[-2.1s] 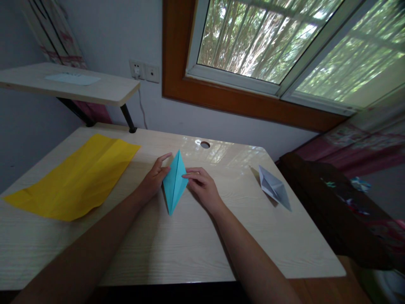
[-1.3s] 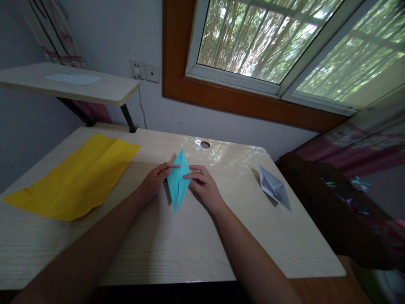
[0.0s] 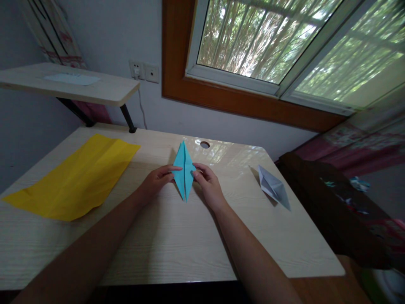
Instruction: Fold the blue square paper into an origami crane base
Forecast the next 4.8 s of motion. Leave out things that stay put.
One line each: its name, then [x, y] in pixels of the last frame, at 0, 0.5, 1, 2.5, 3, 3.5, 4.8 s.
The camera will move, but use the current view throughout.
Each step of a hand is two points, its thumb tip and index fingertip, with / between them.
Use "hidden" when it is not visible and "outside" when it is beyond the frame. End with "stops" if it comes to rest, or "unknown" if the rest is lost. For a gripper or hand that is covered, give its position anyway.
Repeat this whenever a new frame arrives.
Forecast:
blue origami paper: [184, 171] [183, 174] [185, 173] [185, 188] [182, 197] [183, 181] [182, 179]
left hand: [176, 175]/[181, 170] [177, 174]/[176, 169] [175, 177]/[179, 174] [180, 181]/[180, 168] [181, 179]/[181, 181] [185, 187]/[182, 165] [182, 182]/[179, 161]
right hand: [195, 173]/[193, 165] [192, 177]/[193, 167] [196, 177]/[193, 177] [190, 176]/[190, 173] [187, 178]/[189, 183] [196, 171]/[195, 176] [187, 181]/[188, 176]

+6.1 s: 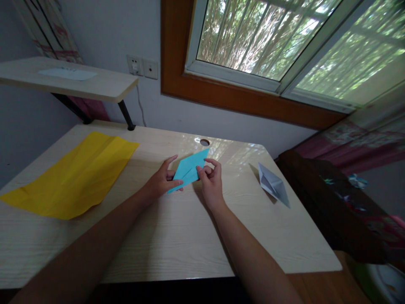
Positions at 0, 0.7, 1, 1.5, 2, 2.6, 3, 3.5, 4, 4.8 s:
blue origami paper: [189, 170] [200, 164] [201, 164] [202, 160] [200, 158] [201, 160] [201, 160] [199, 161] [195, 162] [193, 172]
left hand: [185, 183]/[176, 157] [184, 183]/[179, 159] [183, 185]/[181, 161] [180, 179]/[174, 172] [178, 176]/[178, 171] [179, 176]/[177, 170] [178, 175]/[176, 172] [180, 176]/[177, 174] [183, 180]/[182, 181] [180, 190]/[179, 189]
right hand: [199, 168]/[205, 161] [212, 164]/[218, 160] [213, 163]/[219, 160] [212, 164]/[217, 159] [208, 166]/[213, 159] [194, 173]/[198, 172] [194, 173]/[196, 172] [191, 174]/[194, 170] [198, 173]/[199, 169] [196, 183]/[194, 182]

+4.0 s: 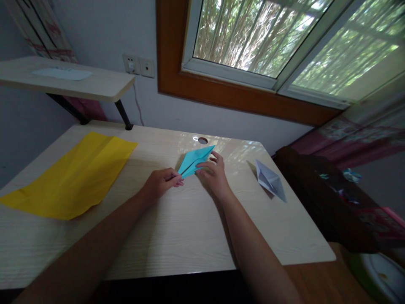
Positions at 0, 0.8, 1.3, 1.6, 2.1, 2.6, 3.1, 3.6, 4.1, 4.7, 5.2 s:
blue origami paper: [194, 160] [191, 170] [184, 173] [182, 172] [182, 175] [182, 175] [178, 177] stops
left hand: [182, 178]/[181, 179] [179, 188]/[178, 187] [173, 186]/[170, 188] [173, 189]/[169, 192] [173, 191]/[179, 189] [168, 200]/[179, 197] [165, 204]/[173, 206] stops
right hand: [197, 171]/[198, 167] [195, 181]/[193, 180] [191, 182]/[186, 181] [192, 181]/[187, 176] [189, 180]/[186, 180] [187, 187]/[183, 187] [180, 191]/[179, 191] [175, 195]/[176, 192] [175, 198]/[176, 195] [175, 195]/[177, 193] [178, 198]/[178, 196]

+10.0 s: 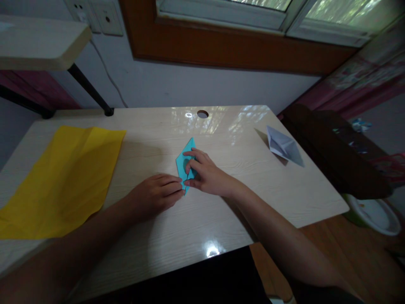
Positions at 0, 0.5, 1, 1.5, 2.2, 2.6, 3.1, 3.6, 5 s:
right hand: [187, 184]/[188, 174] [187, 184]/[187, 174] [187, 184]/[187, 174] [187, 184]/[187, 173] [187, 184]/[187, 174] [187, 184]/[187, 173] [191, 172]/[192, 165] [188, 167]/[192, 161] [191, 164]/[196, 165]

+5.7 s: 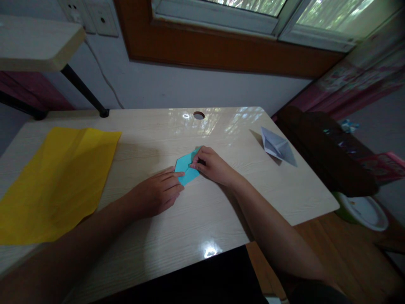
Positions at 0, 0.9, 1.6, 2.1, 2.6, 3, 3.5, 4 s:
left hand: [177, 194]/[183, 192] [177, 193]/[189, 184] stops
right hand: [191, 165]/[195, 167] [191, 164]/[193, 166] [189, 163]/[192, 165] [190, 163]/[192, 166] [189, 164]/[193, 166] [198, 162]/[201, 163] [190, 171]/[196, 168] [190, 170]/[196, 168]

